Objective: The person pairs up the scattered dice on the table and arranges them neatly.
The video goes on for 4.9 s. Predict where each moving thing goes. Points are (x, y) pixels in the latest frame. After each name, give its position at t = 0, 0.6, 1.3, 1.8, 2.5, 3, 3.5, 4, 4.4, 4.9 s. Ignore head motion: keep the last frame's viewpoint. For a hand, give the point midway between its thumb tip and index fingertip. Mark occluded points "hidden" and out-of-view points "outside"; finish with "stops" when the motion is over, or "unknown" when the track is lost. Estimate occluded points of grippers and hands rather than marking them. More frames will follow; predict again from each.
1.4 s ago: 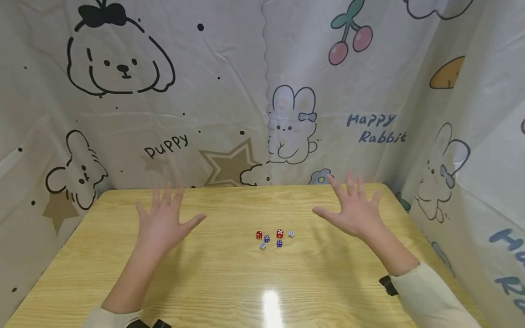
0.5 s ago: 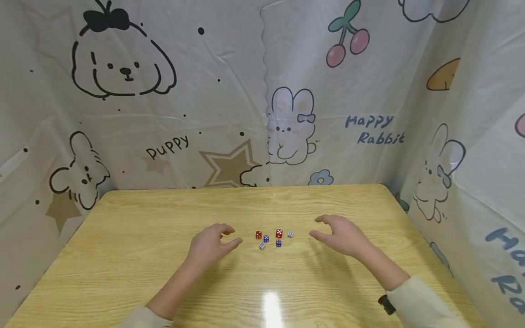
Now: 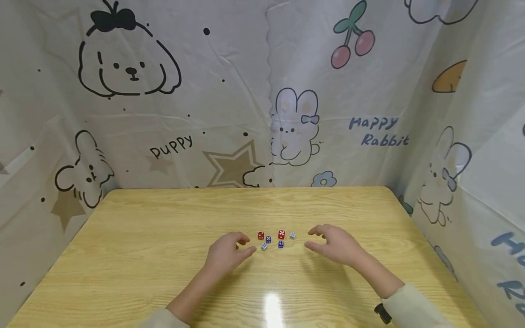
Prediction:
white die with blue pips: (265, 246) (265, 246) (264, 245) (265, 246) (267, 258) (270, 262) (271, 266) stops
left hand: (253, 243) (261, 246) (264, 246) (264, 247) (266, 257) (269, 262) (271, 265) stops
right hand: (306, 236) (300, 244) (295, 249) (293, 249) (288, 252) (281, 256) (276, 260) (274, 263) stops

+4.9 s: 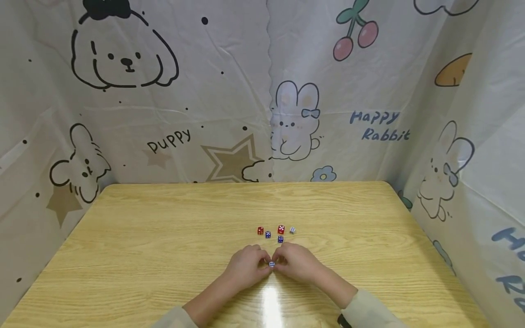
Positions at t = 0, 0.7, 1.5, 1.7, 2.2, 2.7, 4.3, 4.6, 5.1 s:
white die with blue pips: (293, 231) (293, 231) (293, 231) (293, 231) (293, 231) (294, 230) (294, 240) (292, 245) (288, 252)
right hand: (273, 261) (285, 246) (295, 229) (295, 228) (292, 229) (292, 230) (293, 239) (291, 243) (288, 251)

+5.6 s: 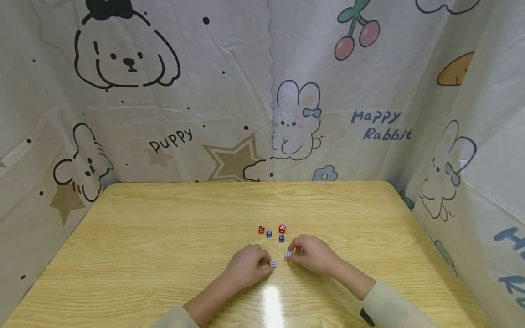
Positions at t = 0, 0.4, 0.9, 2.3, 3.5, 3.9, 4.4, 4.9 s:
white die with blue pips: (288, 254) (286, 257) (282, 259) (279, 262) stops
left hand: (271, 264) (271, 264) (271, 264) (272, 263) (271, 264) (272, 263) (270, 260) (265, 249)
right hand: (288, 253) (285, 254) (282, 257) (279, 260) stops

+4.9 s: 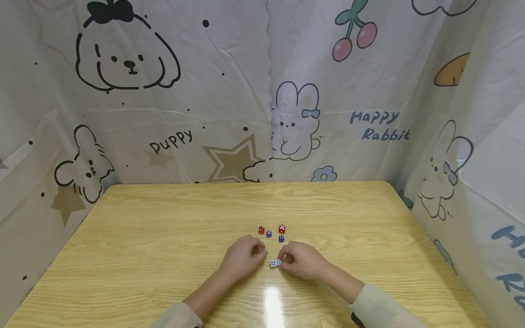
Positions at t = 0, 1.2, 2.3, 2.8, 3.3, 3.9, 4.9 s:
blue die with white pips: (269, 234) (269, 234) (270, 237) (268, 241) (267, 245) (266, 247) (268, 250)
left hand: (265, 249) (268, 232) (270, 237) (268, 239) (266, 244) (266, 246) (267, 249)

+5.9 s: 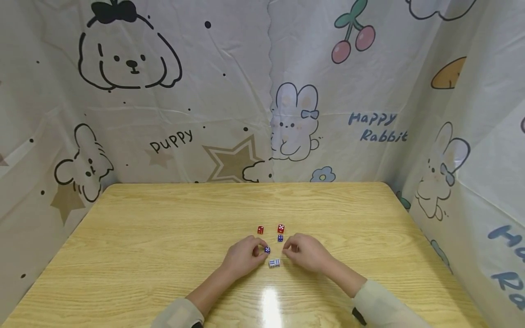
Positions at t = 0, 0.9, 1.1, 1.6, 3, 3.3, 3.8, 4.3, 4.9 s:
right hand: (283, 248) (286, 239) (285, 238) (284, 236) (281, 237) (281, 237) (283, 239) (282, 241) (280, 243)

